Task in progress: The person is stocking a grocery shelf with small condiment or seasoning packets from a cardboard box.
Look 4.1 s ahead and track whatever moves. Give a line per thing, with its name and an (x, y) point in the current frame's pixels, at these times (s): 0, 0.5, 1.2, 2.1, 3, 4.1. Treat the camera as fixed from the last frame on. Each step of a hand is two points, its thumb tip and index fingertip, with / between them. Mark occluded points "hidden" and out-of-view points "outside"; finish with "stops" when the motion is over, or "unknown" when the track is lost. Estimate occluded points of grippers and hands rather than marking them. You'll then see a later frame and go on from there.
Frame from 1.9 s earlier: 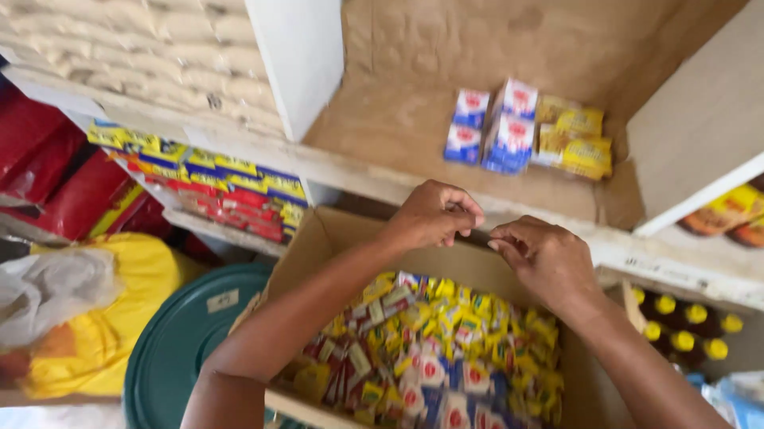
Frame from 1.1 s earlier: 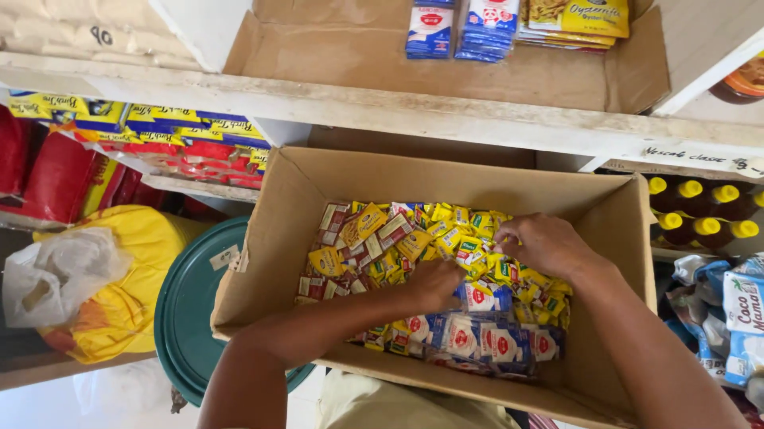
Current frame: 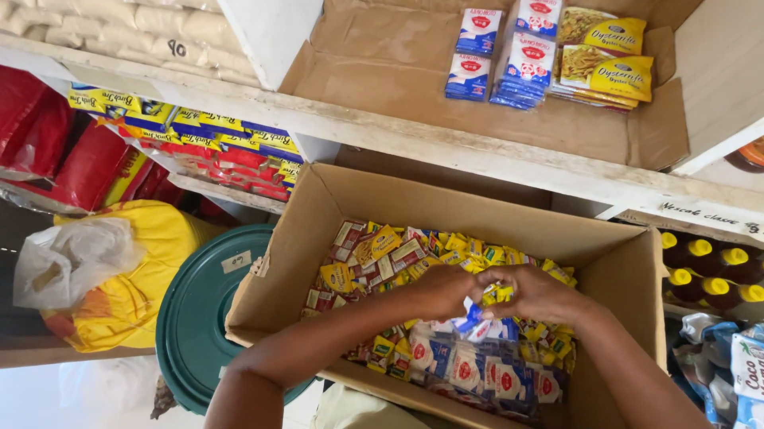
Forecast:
blue-and-white Ajinomoto twin sachet: (472, 319) (460, 248) (471, 237) (498, 125) (472, 18) (466, 37)
stack of small blue-and-white Ajinomoto sachets: (473, 58) (473, 58) (473, 58) (473, 58) (473, 58) (454, 40)
left hand: (460, 313)/(470, 307) (440, 241)/(452, 199) (425, 233)/(424, 174) (477, 117)/(477, 111) (461, 3)/(458, 3) (451, 21)/(441, 32)
right hand: (486, 317)/(476, 290) (493, 279)/(489, 264) (508, 266)/(501, 250) (522, 127)/(522, 129) outside outside

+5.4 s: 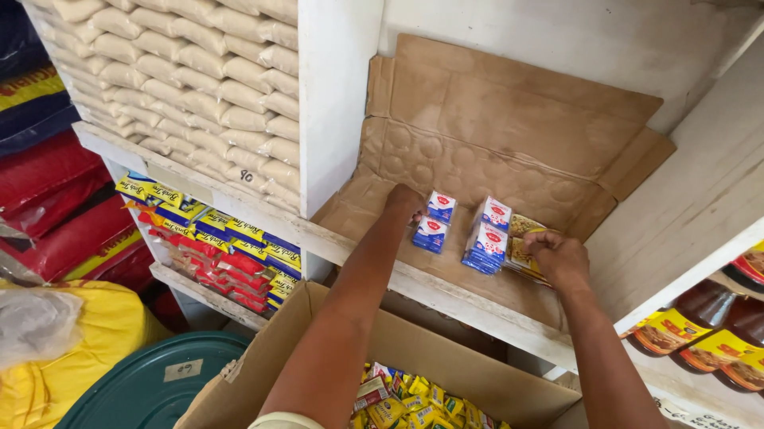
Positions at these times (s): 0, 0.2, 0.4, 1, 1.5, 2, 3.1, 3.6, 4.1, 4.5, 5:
blue-and-white Ajinomoto twin sachet: (436, 219) (432, 219) (430, 217) (432, 215) (432, 216) (432, 217) (452, 222) (449, 240) stops
stack of small blue-and-white Ajinomoto sachets: (434, 225) (430, 225) (430, 225) (437, 228) (437, 228) (431, 223) (450, 230) (442, 223) stops
left hand: (427, 212)/(422, 214) (423, 211)/(417, 213) (422, 200)/(417, 199) (499, 194)/(486, 207) (466, 193)/(459, 189) (429, 213)/(425, 208) (441, 208)/(438, 207) (463, 278)/(465, 271) (420, 417)/(421, 419) outside outside
right hand: (531, 244)/(527, 243) (527, 247)/(522, 245) (531, 237)/(523, 237) (551, 220)/(533, 234) (562, 220)/(538, 232) (554, 220)/(535, 229) (551, 231)/(534, 239) (511, 362)/(505, 348) (482, 411)/(480, 405) outside/(476, 428) outside

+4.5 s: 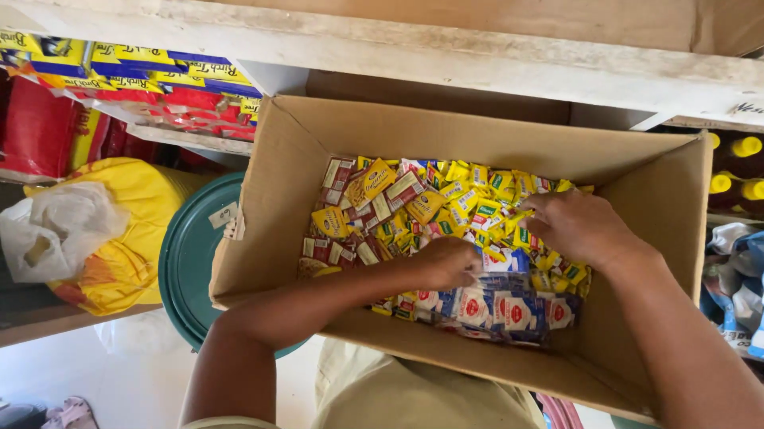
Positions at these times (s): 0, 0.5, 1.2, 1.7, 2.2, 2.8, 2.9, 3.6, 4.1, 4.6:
blue-and-white Ajinomoto twin sachet: (517, 313) (525, 317) (498, 301) (449, 239) (475, 218) (430, 33) outside outside outside outside
left hand: (473, 284)/(472, 277) (512, 306)/(510, 295) (484, 281)/(495, 272) (469, 216)/(477, 193) (464, 200)/(461, 191) outside outside outside outside outside
right hand: (529, 227)/(526, 210) (522, 240)/(520, 218) (510, 237)/(508, 223) (481, 230)/(481, 214) (500, 193)/(499, 193) (498, 11)/(492, 4) outside outside outside outside

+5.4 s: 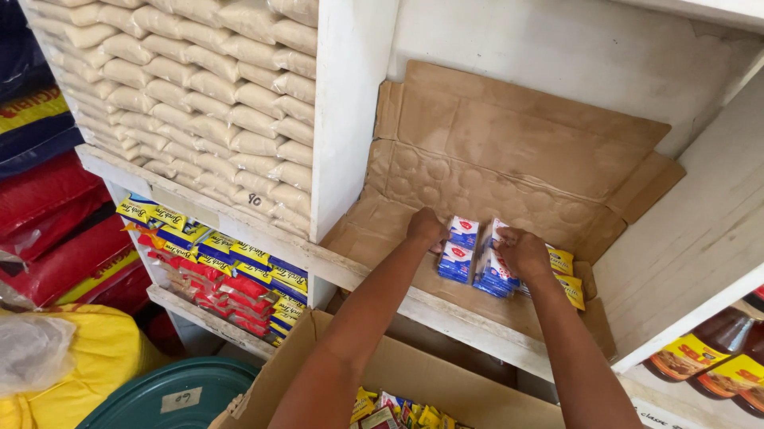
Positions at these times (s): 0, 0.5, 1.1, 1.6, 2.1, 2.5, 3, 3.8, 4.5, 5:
blue-and-white Ajinomoto twin sachet: (460, 245) (460, 246) (473, 260) (473, 260) (473, 260) (473, 260) (473, 260) (473, 260) (473, 260) hidden
blue-and-white Ajinomoto twin sachet: outside outside outside outside outside outside outside (488, 428) (490, 405) (480, 249)
left hand: (449, 235)/(441, 237) (448, 237)/(442, 239) (442, 229)/(436, 229) (484, 358)/(483, 355) outside outside outside outside (472, 404)/(472, 403) (469, 245)/(468, 247)
right hand: (495, 244)/(500, 231) (494, 245)/(499, 233) (527, 257)/(528, 238) (500, 416)/(496, 401) outside outside outside outside (504, 416)/(508, 410) (498, 260)/(501, 251)

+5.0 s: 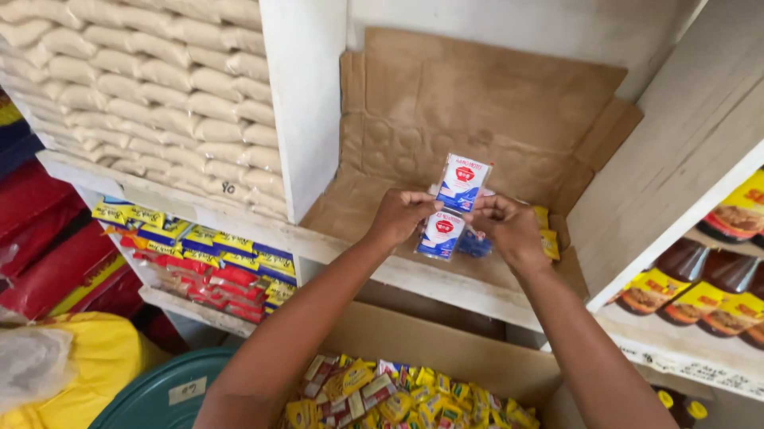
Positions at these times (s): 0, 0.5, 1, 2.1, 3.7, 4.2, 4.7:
blue-and-white Ajinomoto twin sachet: (452, 209) (443, 192) (441, 195) (433, 208) (423, 219) stops
blue-and-white Ajinomoto twin sachet: outside outside outside outside outside outside (428, 425)
left hand: (441, 205)/(441, 208) (436, 186)/(433, 187) (430, 188)/(426, 191) (425, 199)/(420, 204) (403, 424)/(414, 424) outside (418, 415)/(422, 411)
right hand: (469, 217)/(472, 208) (458, 192)/(471, 185) (457, 185)/(463, 186) (453, 193)/(451, 191) unknown

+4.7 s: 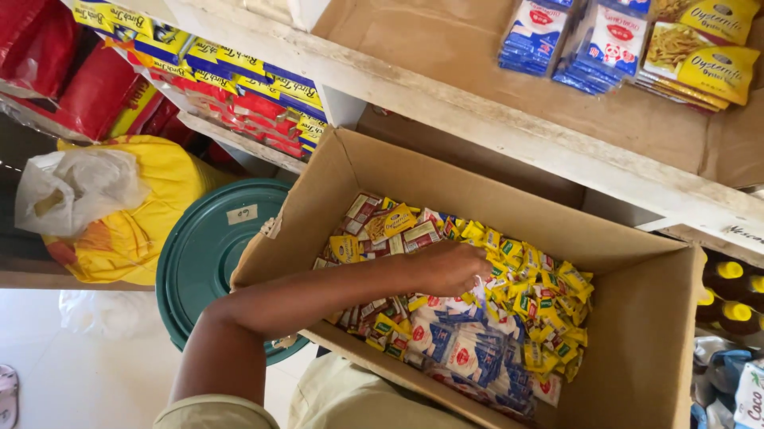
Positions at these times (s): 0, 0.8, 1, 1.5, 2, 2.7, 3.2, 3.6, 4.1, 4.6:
blue-and-white Ajinomoto twin sachet: (476, 290) (502, 254) (510, 255) (499, 245) (501, 189) outside outside outside outside outside
left hand: (467, 282)/(472, 278) (481, 223)/(501, 193) (463, 226)/(476, 223) (489, 281)/(491, 265) (474, 192)/(481, 190) outside outside outside outside outside
right hand: (695, 410)/(657, 357) (509, 265)/(497, 255) (513, 253)/(504, 250) (505, 263)/(496, 241) (522, 199)/(517, 196) outside outside outside outside outside

